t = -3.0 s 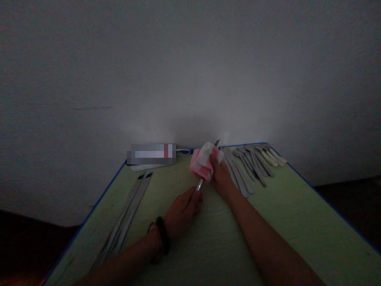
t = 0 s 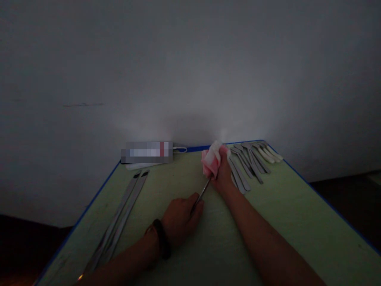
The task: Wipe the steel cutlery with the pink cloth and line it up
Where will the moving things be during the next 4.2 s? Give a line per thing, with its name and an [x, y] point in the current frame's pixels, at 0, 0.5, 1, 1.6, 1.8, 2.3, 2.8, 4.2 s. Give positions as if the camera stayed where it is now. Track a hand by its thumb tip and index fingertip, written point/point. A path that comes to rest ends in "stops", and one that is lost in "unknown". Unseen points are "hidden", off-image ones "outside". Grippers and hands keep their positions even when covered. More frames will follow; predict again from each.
pink and white cloth: [213, 159] [211, 158] [202, 163] [190, 170] [194, 167] [191, 170] [202, 161] [193, 170]
steel table knife: [208, 182] [209, 181] [206, 180] [201, 164] [201, 164] [199, 168] [202, 182] [194, 178]
left hand: [204, 203]/[200, 212] [208, 212]/[210, 205] [207, 202]/[199, 215] [198, 186]/[198, 207] [201, 191]/[197, 210] [202, 193]/[197, 209] [203, 200]/[206, 203] [192, 185]/[198, 198]

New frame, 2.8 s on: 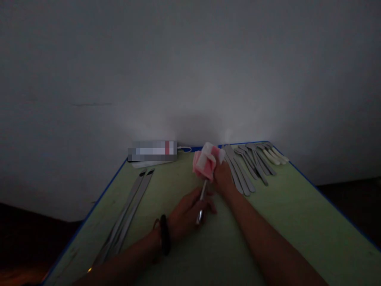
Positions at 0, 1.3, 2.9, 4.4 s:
pink and white cloth: [207, 161] [197, 169] hidden [222, 149]
steel table knife: [206, 182] [198, 177] [202, 183] [218, 173]
left hand: [208, 199]/[210, 203] [197, 185]/[202, 197] [204, 191]/[207, 205] [213, 207]/[218, 207]
right hand: [211, 155]/[206, 164] [202, 162]/[198, 168] unknown

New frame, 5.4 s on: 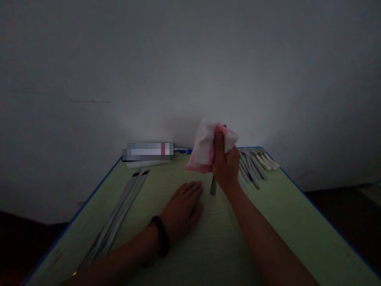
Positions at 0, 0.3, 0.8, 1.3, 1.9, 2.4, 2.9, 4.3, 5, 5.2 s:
pink and white cloth: [208, 145] [206, 150] [205, 158] [229, 141] [218, 149] [209, 156] [215, 160] [188, 166] [195, 165] [191, 163]
steel table knife: [217, 162] [217, 159] [214, 159] [218, 170] [221, 164] [216, 158] [215, 171] [196, 169] [199, 179] [198, 173]
left hand: [201, 206]/[205, 190] [201, 206]/[205, 190] [204, 203]/[207, 196] [201, 200]/[202, 202] [202, 205]/[205, 190] [203, 205]/[207, 191] [203, 202]/[208, 194] [194, 184]/[191, 202] [200, 195]/[194, 208] [194, 184]/[194, 194]
right hand: [215, 138]/[207, 145] [213, 143]/[205, 150] [217, 148]/[208, 159] [242, 133]/[224, 143] [230, 135]/[218, 148] [217, 145]/[210, 158] [226, 151]/[213, 163] [192, 167]/[190, 176] [203, 158]/[198, 168] [193, 165]/[190, 171]

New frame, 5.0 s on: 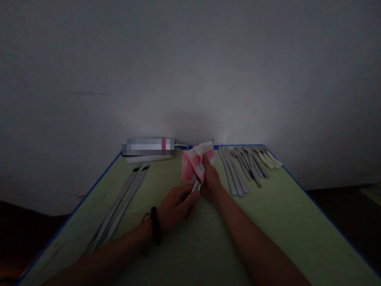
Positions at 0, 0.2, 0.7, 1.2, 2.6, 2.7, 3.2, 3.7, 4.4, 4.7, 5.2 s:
pink and white cloth: [196, 161] [192, 159] [198, 162] [236, 148] [233, 143] [233, 143] [206, 159] [192, 164] [225, 144] [185, 163] [203, 155]
steel table knife: [200, 176] [199, 169] [201, 176] [222, 171] [220, 171] [219, 171] [212, 172] [202, 171] [219, 170] [194, 166] [203, 170]
left hand: [200, 191]/[195, 204] [194, 180]/[194, 190] [200, 187]/[200, 195] [202, 190]/[201, 202] [202, 189]/[198, 205] [202, 189]/[198, 205] [202, 192]/[206, 199] [193, 178]/[192, 199] [201, 199]/[197, 219] [191, 183]/[195, 191] [195, 187]/[194, 202]
right hand: [204, 154]/[199, 165] [194, 162]/[191, 167] [210, 154]/[200, 158] [247, 145]/[236, 145] unknown

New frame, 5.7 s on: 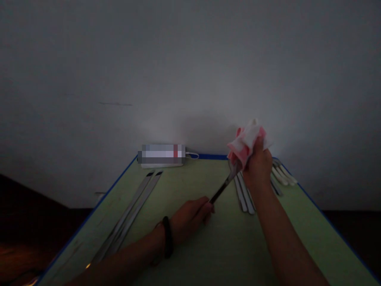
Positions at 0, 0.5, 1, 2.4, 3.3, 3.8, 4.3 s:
pink and white cloth: [246, 142] [232, 146] [209, 161] [206, 180] [209, 173] [238, 159] [239, 158]
steel table knife: [230, 177] [224, 172] [215, 172] [218, 181] [214, 178] [229, 184] [208, 184]
left hand: [211, 203]/[211, 216] [206, 195]/[207, 205] [207, 196]/[209, 203] [206, 200]/[207, 210] [211, 209]/[203, 222] [216, 223]/[206, 237] [197, 203]/[194, 224]
right hand: [261, 137]/[245, 142] [247, 144]/[232, 158] [222, 152]/[216, 159] [218, 176]/[210, 181] [219, 170]/[215, 186] [247, 153]/[240, 168] [243, 154]/[236, 167]

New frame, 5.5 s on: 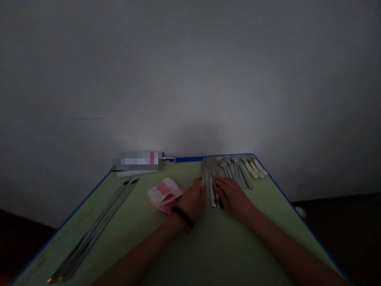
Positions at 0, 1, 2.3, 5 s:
left hand: [203, 185]/[203, 179] [208, 200]/[215, 187] [210, 200]/[212, 184] unknown
right hand: [217, 191]/[212, 182] [218, 194]/[213, 185] [215, 194]/[215, 181] [169, 203]/[166, 191]

